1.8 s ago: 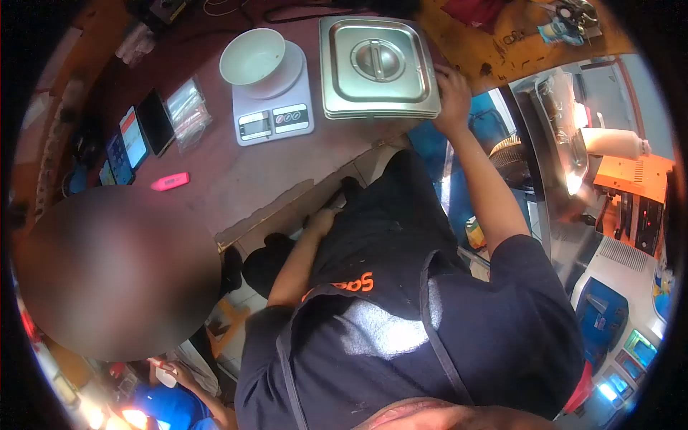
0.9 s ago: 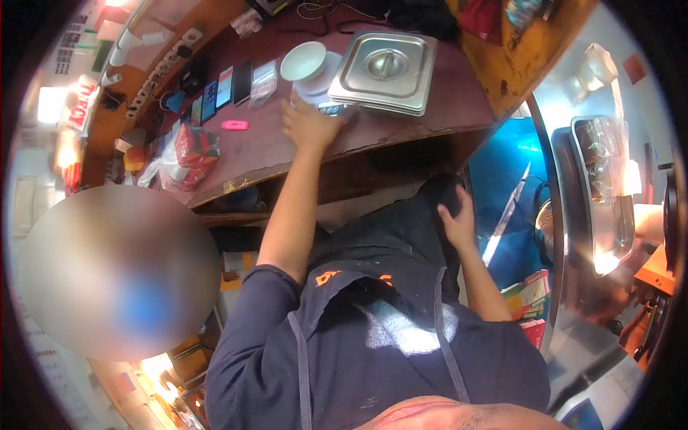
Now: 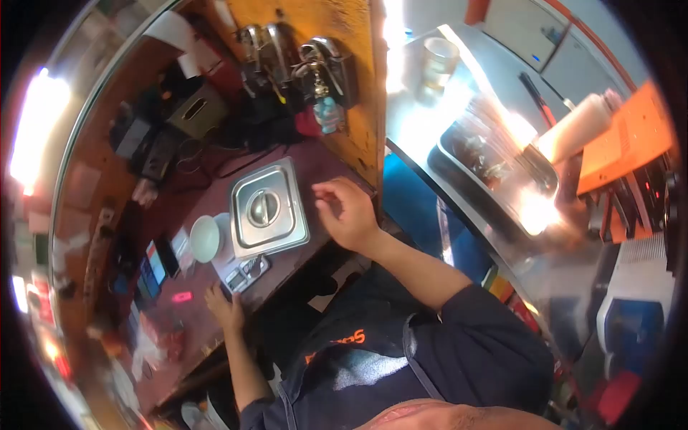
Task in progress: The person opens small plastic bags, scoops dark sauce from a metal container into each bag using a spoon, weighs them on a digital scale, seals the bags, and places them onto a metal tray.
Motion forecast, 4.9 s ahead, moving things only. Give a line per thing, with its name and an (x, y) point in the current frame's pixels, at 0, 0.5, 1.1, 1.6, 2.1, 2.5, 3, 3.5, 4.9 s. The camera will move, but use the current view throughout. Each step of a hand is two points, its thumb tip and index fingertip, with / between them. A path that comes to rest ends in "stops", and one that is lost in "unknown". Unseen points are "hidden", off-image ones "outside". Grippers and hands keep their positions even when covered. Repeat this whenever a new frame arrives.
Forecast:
square steel container: (274, 213) (274, 213) (274, 213) (274, 213) (274, 213) (274, 213) (274, 213) (266, 213) (263, 202)
square steel lid: (264, 207) (264, 202) (500, 248) (558, 270) (559, 265) (559, 265) (559, 265) (559, 265) hidden
rectangular metal tray: (495, 172) (495, 172) (495, 172) (495, 172) (495, 168) (468, 162) (463, 165) (463, 165) hidden
pack of clear zip bags: (183, 247) (183, 247) (183, 247) (183, 247) (183, 247) (183, 247) (183, 247) (183, 250) (207, 317)
left hand: (236, 290)/(217, 279) (237, 296)/(215, 279) (231, 299)/(215, 281) (218, 295)/(212, 281) (214, 294)/(213, 281) (212, 289)/(207, 279) (226, 325)/(208, 320) (184, 272)/(172, 268) (202, 312)/(176, 322)
right hand: (319, 204)/(317, 187) (255, 218)/(255, 209) (500, 261)/(506, 235) (558, 258)/(564, 252) (532, 206)/(535, 205) (519, 202)/(529, 193) (410, 271)/(415, 258) (305, 241)/(296, 224) (197, 326)/(180, 332)

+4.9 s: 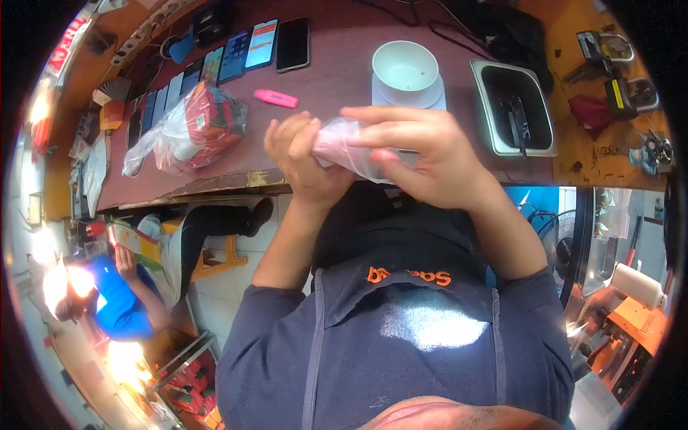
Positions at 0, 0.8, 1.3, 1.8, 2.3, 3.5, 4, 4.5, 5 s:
pack of clear zip bags: (346, 148) (345, 160) (332, 155) (327, 156) (328, 157) (341, 118) (329, 34) (349, 43) (324, 57)
left hand: (362, 140)/(317, 122) (347, 151)/(327, 152) (330, 149)/(304, 144) (335, 149)/(305, 140) (330, 150)/(316, 138) (316, 132)/(322, 114) (315, 24)/(322, 18) (344, 42)/(359, 30) (363, 62)/(364, 51)
right hand: (385, 158)/(354, 146) (353, 171)/(347, 153) (346, 149)/(338, 137) (339, 170)/(333, 154) (330, 164)/(326, 145) (352, 108)/(339, 104) (392, 163)/(389, 136) (466, 247)/(471, 234) (485, 227)/(489, 222)

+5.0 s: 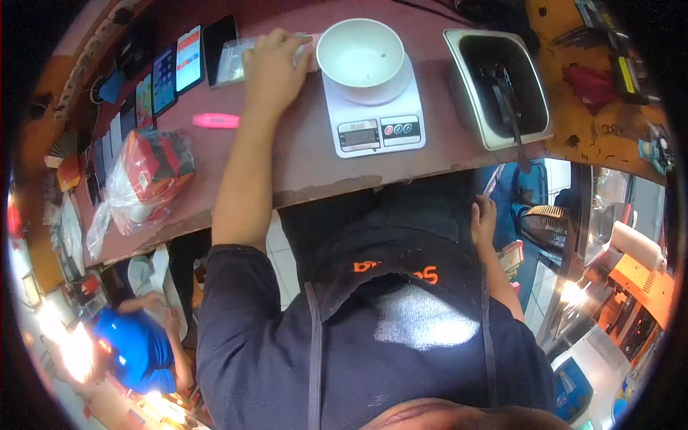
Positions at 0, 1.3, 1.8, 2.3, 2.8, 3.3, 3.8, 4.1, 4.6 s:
small clear zip bag: hidden (345, 96) (392, 136) (382, 174) (382, 228) (401, 199) (402, 191) (405, 228) (395, 213)
left hand: (307, 53)/(305, 39) (327, 104)/(324, 102) (390, 168)/(380, 156) (371, 192)/(371, 202) (363, 234)/(356, 247) (398, 254)/(370, 114) (405, 230)/(393, 207) (400, 242)/(378, 231) (417, 240)/(375, 211)
right hand: (474, 204)/(478, 196) (423, 188)/(418, 159) (391, 172)/(393, 162) (388, 204)/(388, 201) (404, 241)/(399, 187) (420, 182)/(407, 203) (413, 214)/(410, 201) (452, 218)/(445, 209) (502, 140)/(506, 133)

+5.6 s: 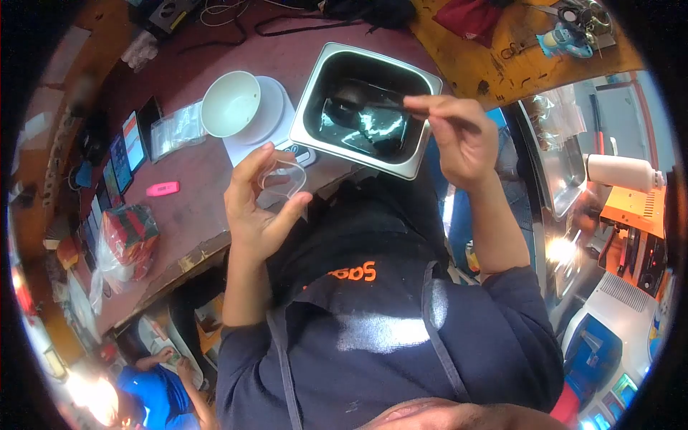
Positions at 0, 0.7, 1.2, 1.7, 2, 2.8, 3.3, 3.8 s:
black ladle: (396, 107) (404, 118) (432, 113) (447, 96) (457, 73) (422, 111) (462, 73) (456, 51)
small clear zip bag: (284, 183) (273, 160) (298, 115) (337, 94) (360, 88) (361, 92) (358, 98) (346, 91)
left hand: (311, 197)/(270, 144) (301, 169)/(252, 118) (311, 120)/(246, 68) (361, 110)/(315, 52) (380, 105)/(336, 40) (388, 107)/(322, 40) (390, 117)/(318, 45) (376, 109)/(306, 45)
right hand: (427, 119)/(426, 111) (450, 118)/(453, 116) (478, 128)/(482, 130) (497, 119)/(500, 120) (537, 119)/(543, 114) (534, 206)/(553, 195) (547, 130)/(555, 123) (519, 103)/(521, 100)

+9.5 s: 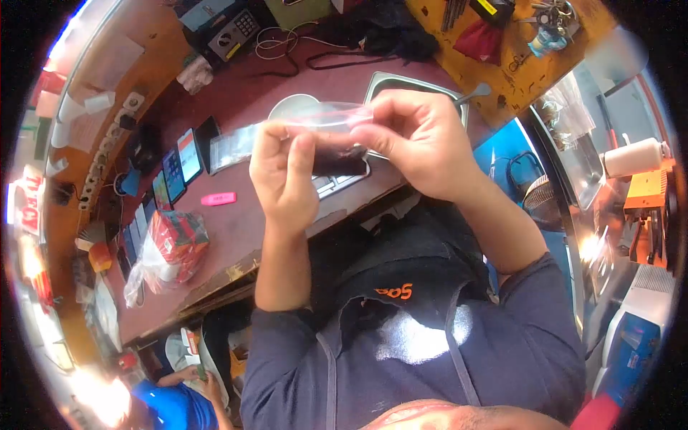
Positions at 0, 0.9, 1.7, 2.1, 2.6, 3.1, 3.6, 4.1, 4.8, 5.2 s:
small clear zip bag: (334, 140) (416, 141) (488, 165) (560, 174) (590, 148) (583, 146) (583, 147) hidden hidden hidden
left hand: (304, 134)/(306, 131) (432, 165)/(447, 146) (479, 157)/(481, 152) (544, 197)/(529, 147) (417, 141)/(404, 110) (343, 148)/(343, 127) (325, 146)/(329, 118) (266, 144)/(259, 138) (263, 138)/(259, 134) (260, 135)/(256, 138)
right hand: (355, 145)/(356, 121) (463, 132)/(461, 128) (510, 164)/(511, 161) (572, 175)/(570, 175) (597, 140)/(597, 143) (592, 139)/(591, 143) (593, 135)/(591, 138) (626, 159)/(626, 150) (487, 207)/(487, 201) (473, 214)/(473, 209)

